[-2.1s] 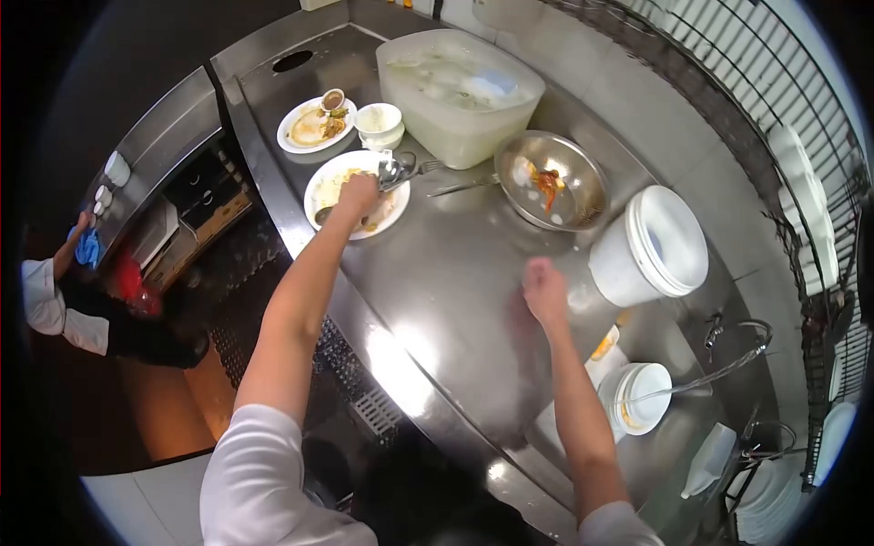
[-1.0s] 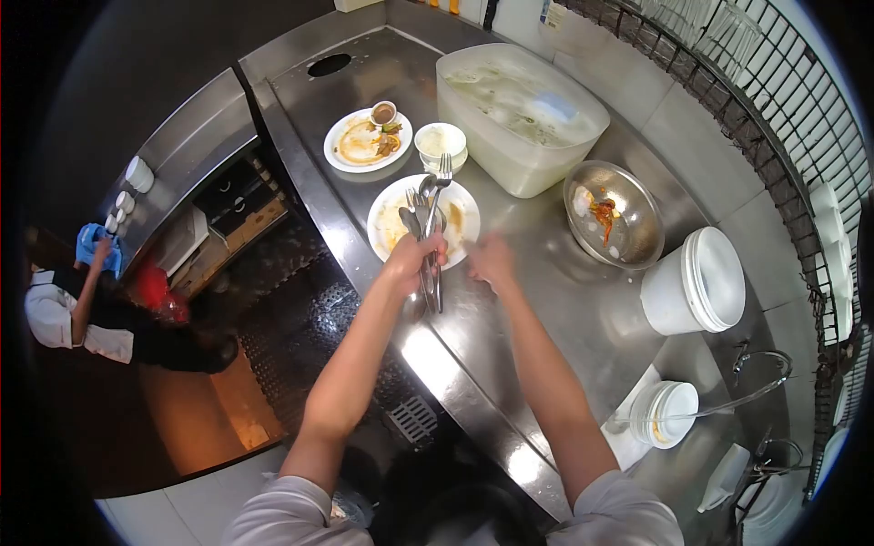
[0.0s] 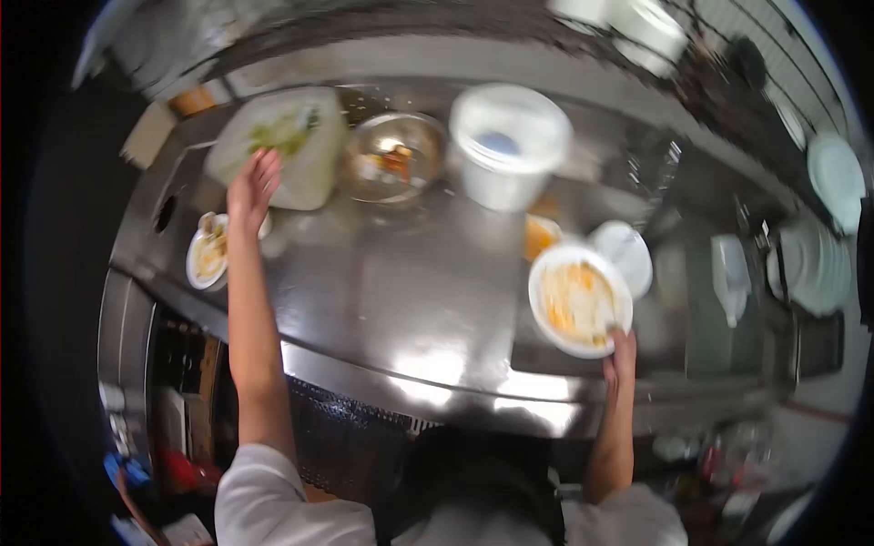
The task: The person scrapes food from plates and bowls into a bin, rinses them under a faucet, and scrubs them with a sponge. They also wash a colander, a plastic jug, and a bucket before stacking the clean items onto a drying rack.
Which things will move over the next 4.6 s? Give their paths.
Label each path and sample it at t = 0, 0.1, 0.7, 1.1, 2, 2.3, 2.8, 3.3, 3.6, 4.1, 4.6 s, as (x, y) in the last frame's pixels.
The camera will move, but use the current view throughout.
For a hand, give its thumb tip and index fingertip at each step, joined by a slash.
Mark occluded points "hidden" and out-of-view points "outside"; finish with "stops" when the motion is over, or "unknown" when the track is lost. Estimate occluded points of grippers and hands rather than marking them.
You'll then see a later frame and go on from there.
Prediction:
white plate with sauce smears: (580, 300) (610, 275) (580, 290) (573, 283) hidden hidden hidden hidden hidden hidden hidden
small white bowl: (245, 218) (245, 218) (245, 218) (245, 218) (245, 218) (245, 218) (254, 220) (317, 245) (316, 232) (296, 247) (313, 250)
small white bowl: (258, 227) (258, 227) (258, 227) (258, 227) (258, 227) (258, 227) (266, 236) (328, 267) (358, 264) stops
left hand: (254, 156)/(266, 149) (330, 199)/(343, 195) (566, 296)/(560, 297) (566, 288)/(560, 288) (492, 303)/(499, 294) (242, 275)/(244, 278) (238, 218)/(246, 216) (299, 229)/(303, 227) (294, 224)/(300, 222) (300, 263)/(304, 244) (317, 275)/(319, 254)
right hand: (609, 330)/(613, 310) (624, 311)/(628, 298) (635, 281)/(625, 285) (630, 256)/(629, 256) (631, 271)/(629, 275) (561, 245)/(561, 244) (263, 219)/(267, 215) (337, 251)/(336, 238) (370, 256)/(375, 247) (341, 286)/(347, 266) (335, 283)/(344, 257)

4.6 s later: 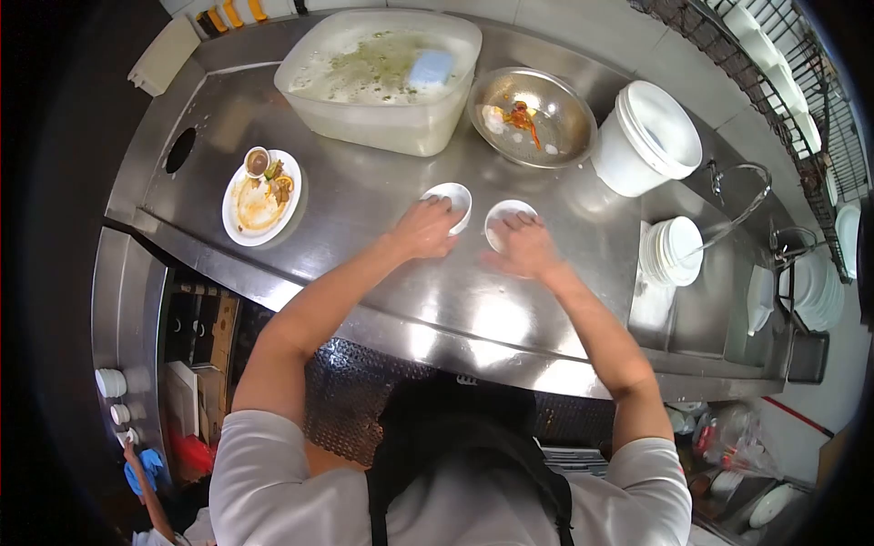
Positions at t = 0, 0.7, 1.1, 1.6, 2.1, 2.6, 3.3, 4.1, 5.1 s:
small white bowl: (447, 207) (461, 221) (463, 220) (465, 220) (464, 220) (464, 220) (464, 220) (656, 234) (687, 249)
small white bowl: (511, 225) (525, 239) (531, 239) (527, 235) (573, 237) (643, 257) (690, 260) (672, 257) (661, 269)
left hand: (451, 238)/(456, 213) (481, 263)/(463, 232) (480, 244)/(472, 221) (483, 251)/(483, 228) (578, 153)/(574, 143) (672, 276)/(665, 275) (521, 129)/(506, 122) (654, 236)/(644, 229) (683, 255)/(678, 250)
right hand: (484, 252)/(495, 221) (500, 254)/(505, 233) (505, 239)/(524, 217) (546, 219)/(550, 212) (593, 245)/(584, 239) (666, 261)/(652, 262) (699, 270)/(692, 264) (684, 267)/(677, 264) (678, 273)/(673, 270)

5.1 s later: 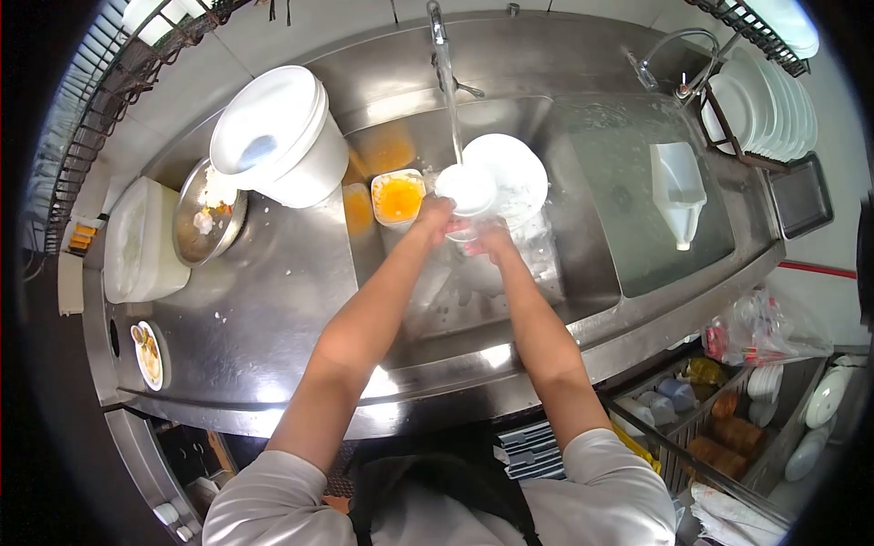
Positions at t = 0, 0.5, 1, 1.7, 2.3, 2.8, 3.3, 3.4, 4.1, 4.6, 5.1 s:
white plate with food scraps: (149, 355) (149, 355) (149, 355) (149, 355) (149, 357) (188, 362) (248, 355) stops
small white bowl: (466, 188) (444, 199) (399, 204) (251, 272) stops
small white bowl: (466, 225) (456, 227) (460, 209) (358, 204) (292, 237) stops
small sauce cup: (138, 333) (138, 333) (138, 333) (138, 333) (138, 333) (138, 333) (263, 300) (281, 289) (471, 188) (459, 205) (476, 228)
left hand: (455, 203)/(455, 197) (431, 212)/(436, 206) (389, 220)/(392, 212) (239, 284)/(243, 281) (159, 365)/(157, 365) (191, 371)/(192, 362) (220, 351)/(216, 326) (223, 355)/(216, 328) (319, 362)/(296, 336) (277, 340)/(270, 326) (264, 138)/(262, 127)
right hand: (478, 222)/(480, 218) (466, 218)/(463, 215) (469, 216)/(471, 216) (356, 205)/(361, 219) (270, 267)/(277, 265) (202, 356)/(206, 349) (262, 355)/(270, 343) (265, 350)/(276, 341) (476, 167)/(457, 175) (452, 191)/(447, 199) (461, 214)/(463, 213)

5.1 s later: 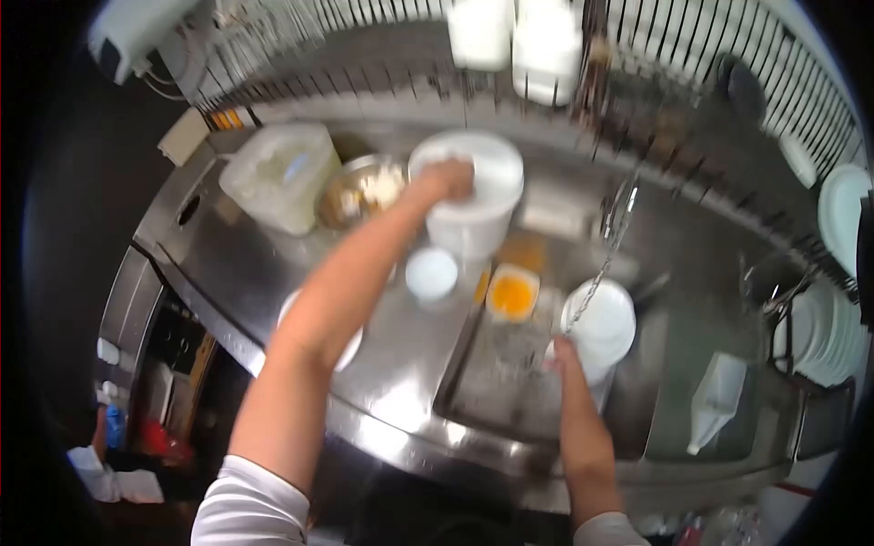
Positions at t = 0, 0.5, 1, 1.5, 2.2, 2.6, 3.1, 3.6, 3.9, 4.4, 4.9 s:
white plate with food scraps: (321, 329) (321, 329) (321, 329) (321, 329) (321, 329) (321, 329) (321, 329) (314, 329) (272, 262) (368, 169) (291, 202)
small sauce cup: (554, 352) (548, 365) (538, 373) (546, 364) hidden hidden (561, 259) (505, 184) hidden hidden hidden
left hand: (463, 187)/(463, 177) (455, 189)/(451, 177) (476, 174)/(475, 171) (423, 204)/(421, 176) (608, 285)/(604, 283) (586, 296)/(583, 295) (312, 328)/(301, 320) (272, 330)/(269, 323) (237, 269)/(239, 258) (353, 178)/(354, 169) (252, 210)/(253, 205)
right hand: (555, 334)/(555, 335) (549, 353)/(549, 344) (536, 359)/(532, 353) (547, 360)/(544, 355) (556, 330)/(558, 328) (568, 316)/(570, 308) (553, 265)/(560, 249) (466, 185)/(486, 172) (488, 272)/(486, 277) (594, 417)/(584, 417) (576, 384)/(565, 382)

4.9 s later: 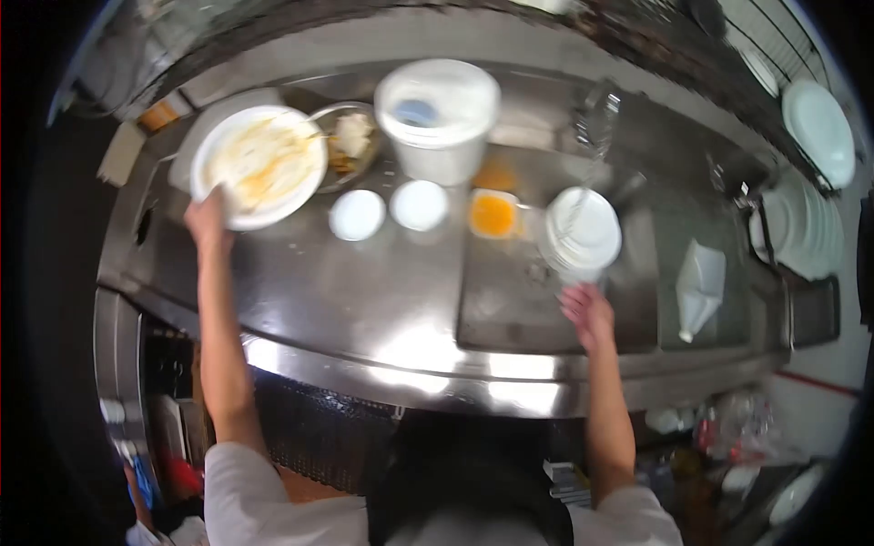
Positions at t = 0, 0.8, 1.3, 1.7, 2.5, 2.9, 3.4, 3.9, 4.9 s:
white plate with food scraps: (259, 167) (541, 260) (582, 219) (576, 239) hidden hidden hidden hidden hidden
small white bowl: (358, 216) (358, 216) (358, 216) (358, 216) (383, 244) (404, 258) stops
stack of small white plates: (584, 228) (594, 212) (613, 251) (594, 230) (587, 230) stops
metal colander: (341, 145) (341, 145) (341, 145) (341, 145) (341, 145) (341, 145) (309, 205) (267, 380) outside
left hand: (219, 187)/(219, 183) (517, 265)/(511, 262) (568, 242)/(565, 248) (510, 267)/(511, 256) (370, 254)/(368, 261) (331, 216)/(331, 203) (320, 255)/(323, 243) (332, 430)/(322, 427) outside
right hand: (589, 285)/(577, 286) (603, 222)/(600, 223) (630, 262)/(625, 257) (605, 246)/(602, 246) (431, 210)/(437, 215) (444, 241)/(441, 245) (447, 246)/(447, 248) (467, 307)/(462, 304) (387, 473)/(386, 468)

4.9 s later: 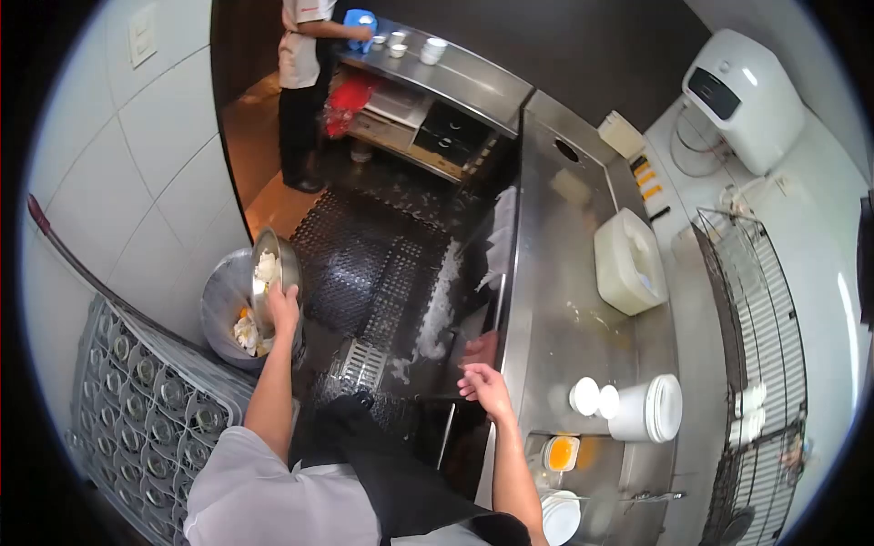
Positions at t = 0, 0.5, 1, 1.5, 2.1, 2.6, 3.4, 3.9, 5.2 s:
metal colander: (276, 289) (242, 290) (259, 265) (554, 422) (580, 521) (566, 500) (601, 470) (599, 466) (417, 318)
cut translucent plastic jug: outside outside outside outside outside outside outside outside (546, 482)
left hand: (293, 288)/(284, 278) (219, 301)/(223, 300) (254, 263)/(254, 256) (539, 447)/(544, 422) (611, 532)/(611, 531) (593, 507)/(595, 506) (615, 482)/(611, 477) (623, 470)/(622, 467) (387, 293)/(393, 293)
right hand: (470, 373)/(465, 370) (487, 392)/(480, 395) (566, 458)/(570, 452) outside outside outside outside outside (562, 500)/(552, 509)

